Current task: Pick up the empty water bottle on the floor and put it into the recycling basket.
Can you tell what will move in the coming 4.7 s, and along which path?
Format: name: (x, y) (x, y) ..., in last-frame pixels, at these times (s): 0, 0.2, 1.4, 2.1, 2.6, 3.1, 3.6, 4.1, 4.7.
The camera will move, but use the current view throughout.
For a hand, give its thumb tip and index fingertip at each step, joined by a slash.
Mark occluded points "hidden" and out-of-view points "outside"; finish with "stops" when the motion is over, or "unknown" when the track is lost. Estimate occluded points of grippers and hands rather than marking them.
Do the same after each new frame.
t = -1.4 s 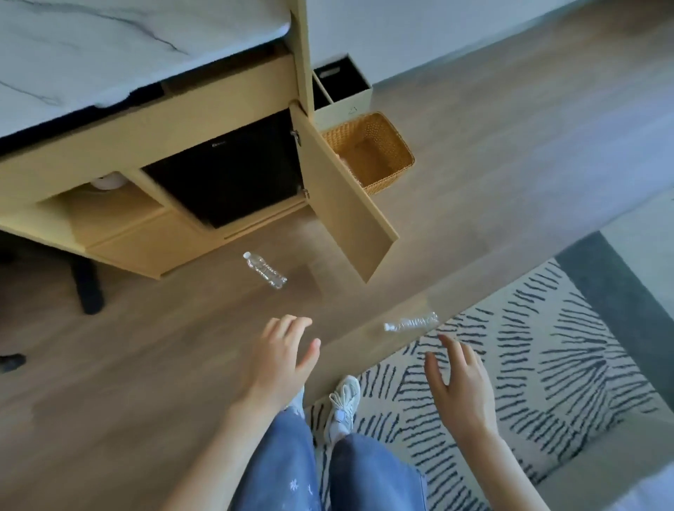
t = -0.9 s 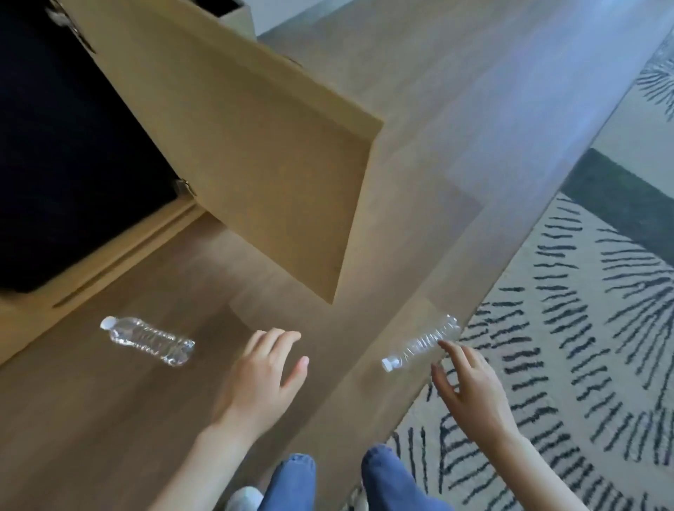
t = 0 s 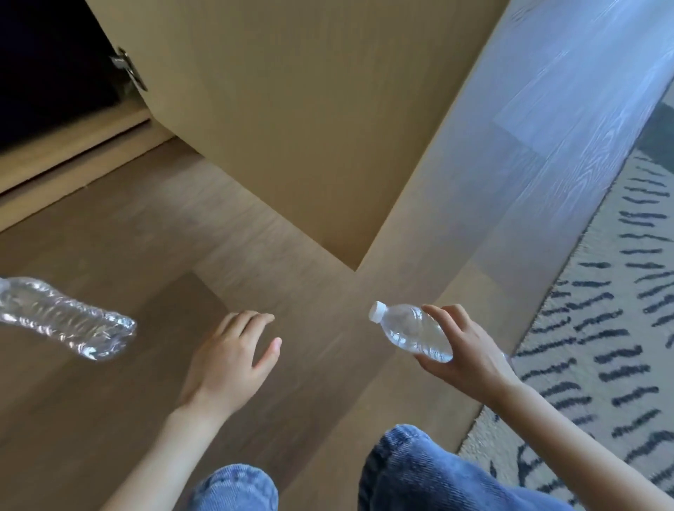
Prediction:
clear plastic water bottle: (418, 333) (351, 329) (258, 308) hidden hidden hidden hidden hidden hidden
clear plastic water bottle: (63, 318) (63, 318) (89, 306) hidden hidden hidden hidden hidden hidden
left hand: (275, 338)/(269, 323) (242, 337)/(236, 325) (117, 309)/(85, 327) unknown
right hand: (418, 361)/(423, 312) (347, 355)/(355, 305) (239, 326)/(258, 279) unknown

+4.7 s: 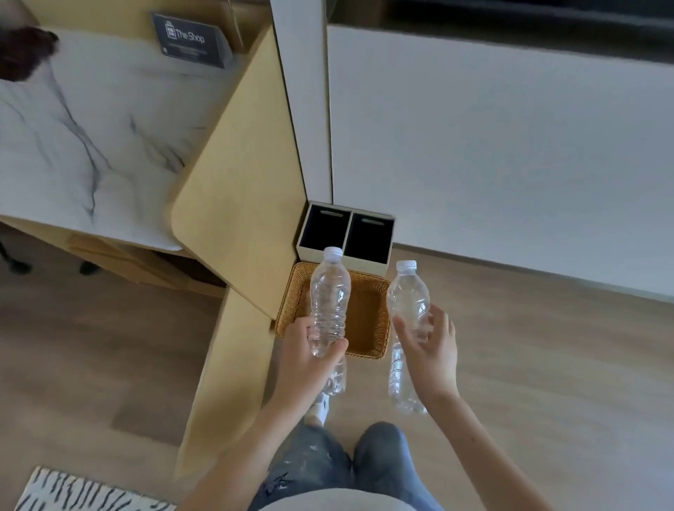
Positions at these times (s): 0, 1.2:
clear plastic water bottle: (409, 335) (362, 319)
clear plastic water bottle: (330, 320) (344, 311)
left hand: (346, 342)/(324, 324) (350, 318)/(338, 312)
right hand: (397, 318)/(422, 304) (358, 311)/(369, 311)

